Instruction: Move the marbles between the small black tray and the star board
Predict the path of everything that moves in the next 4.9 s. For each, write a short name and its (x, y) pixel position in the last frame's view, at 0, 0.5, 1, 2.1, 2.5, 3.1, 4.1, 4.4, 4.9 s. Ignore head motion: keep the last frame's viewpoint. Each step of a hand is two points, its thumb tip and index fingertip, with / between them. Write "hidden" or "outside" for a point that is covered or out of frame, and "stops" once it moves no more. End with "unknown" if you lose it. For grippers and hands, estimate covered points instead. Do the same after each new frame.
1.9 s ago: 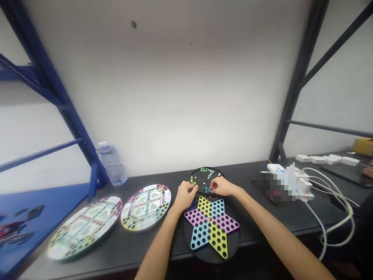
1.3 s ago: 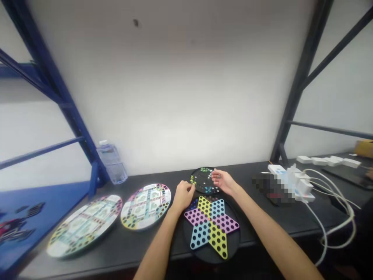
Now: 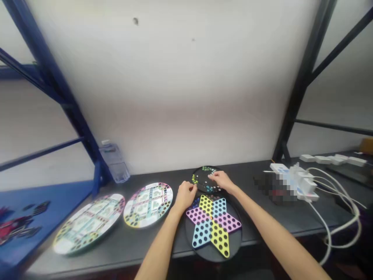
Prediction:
right hand: (209, 175)/(214, 180) (205, 185)/(209, 184) (211, 174)/(216, 180) (215, 168)/(215, 174) (211, 181)/(218, 186) (214, 183)/(218, 188) (212, 174)/(217, 181) (212, 189)/(214, 189) (212, 179)/(214, 181)

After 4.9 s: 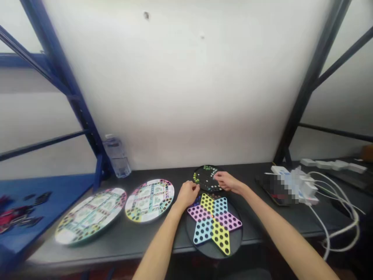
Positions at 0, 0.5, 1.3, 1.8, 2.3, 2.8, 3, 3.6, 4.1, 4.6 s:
multicolored star board on black base: (213, 219) (213, 219) (213, 219) (213, 219) (214, 218) (221, 217) stops
handful of light blue marbles: hidden hidden hidden (235, 190) hidden hidden hidden hidden hidden (226, 187)
left hand: (199, 185)/(198, 193) (199, 185)/(198, 193) (199, 185)/(198, 193) (198, 188)/(196, 196) (194, 198)/(191, 207) (196, 202)/(194, 212) stops
right hand: (214, 178)/(216, 180) (215, 170)/(221, 177) (210, 180)/(215, 187) (231, 178)/(237, 186) (228, 179)/(235, 190) unknown

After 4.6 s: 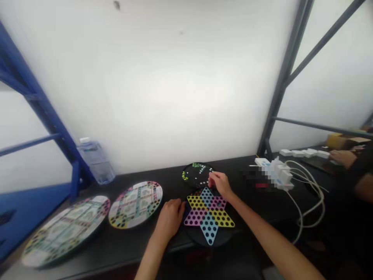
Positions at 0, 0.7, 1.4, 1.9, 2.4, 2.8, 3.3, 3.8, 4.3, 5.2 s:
handful of light blue marbles: (212, 184) (213, 188) (215, 193) stops
right hand: (209, 174)/(210, 183) (216, 192)/(213, 189) (217, 182)/(216, 184) (216, 178)/(218, 176) (219, 171)/(220, 173) (218, 175)/(218, 174) (219, 173)/(218, 171) (217, 167)/(216, 167) (214, 166)/(213, 166) (203, 180)/(198, 182)

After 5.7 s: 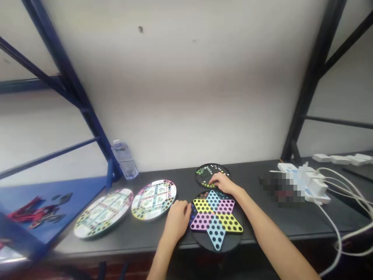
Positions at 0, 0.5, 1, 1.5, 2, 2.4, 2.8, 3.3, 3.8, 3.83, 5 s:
handful of yellow marbles: (209, 185) (223, 173) (225, 174) (227, 175) (230, 175) (228, 175) (226, 175) (224, 175) hidden hidden hidden
right hand: (215, 184)/(209, 185) (222, 167)/(222, 167) (215, 176)/(217, 179) (214, 185)/(214, 185) (228, 165)/(231, 171) (211, 181)/(215, 184) (211, 187)/(211, 187) (226, 166)/(224, 169) (209, 179)/(215, 184) (209, 181)/(213, 185) (211, 172)/(218, 178)

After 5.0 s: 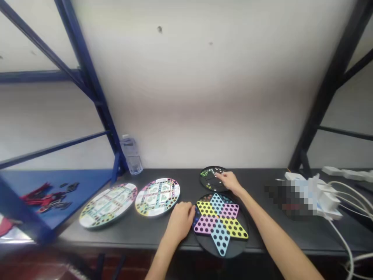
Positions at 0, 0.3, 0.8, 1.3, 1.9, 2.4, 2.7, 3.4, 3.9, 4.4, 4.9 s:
right hand: (216, 174)/(224, 181) (210, 186)/(210, 187) (214, 172)/(215, 176) (213, 171)/(220, 178) (210, 178)/(212, 180) (234, 168)/(235, 172) (232, 170)/(238, 179) (231, 192)/(239, 207) (230, 193)/(238, 207) (231, 194)/(232, 201) (234, 201)/(231, 201)

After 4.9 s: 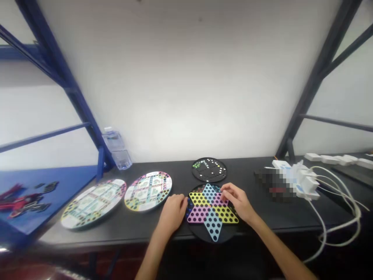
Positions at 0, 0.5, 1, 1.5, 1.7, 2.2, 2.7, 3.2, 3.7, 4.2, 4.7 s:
right hand: (224, 191)/(222, 192) (226, 201)/(220, 199) (231, 200)/(223, 193) (237, 197)/(233, 190) (233, 187)/(231, 184) (199, 177)/(199, 177) (198, 179)/(197, 176) (210, 181)/(207, 181) (223, 183)/(219, 185) (232, 180)/(228, 182) (234, 174)/(228, 176)

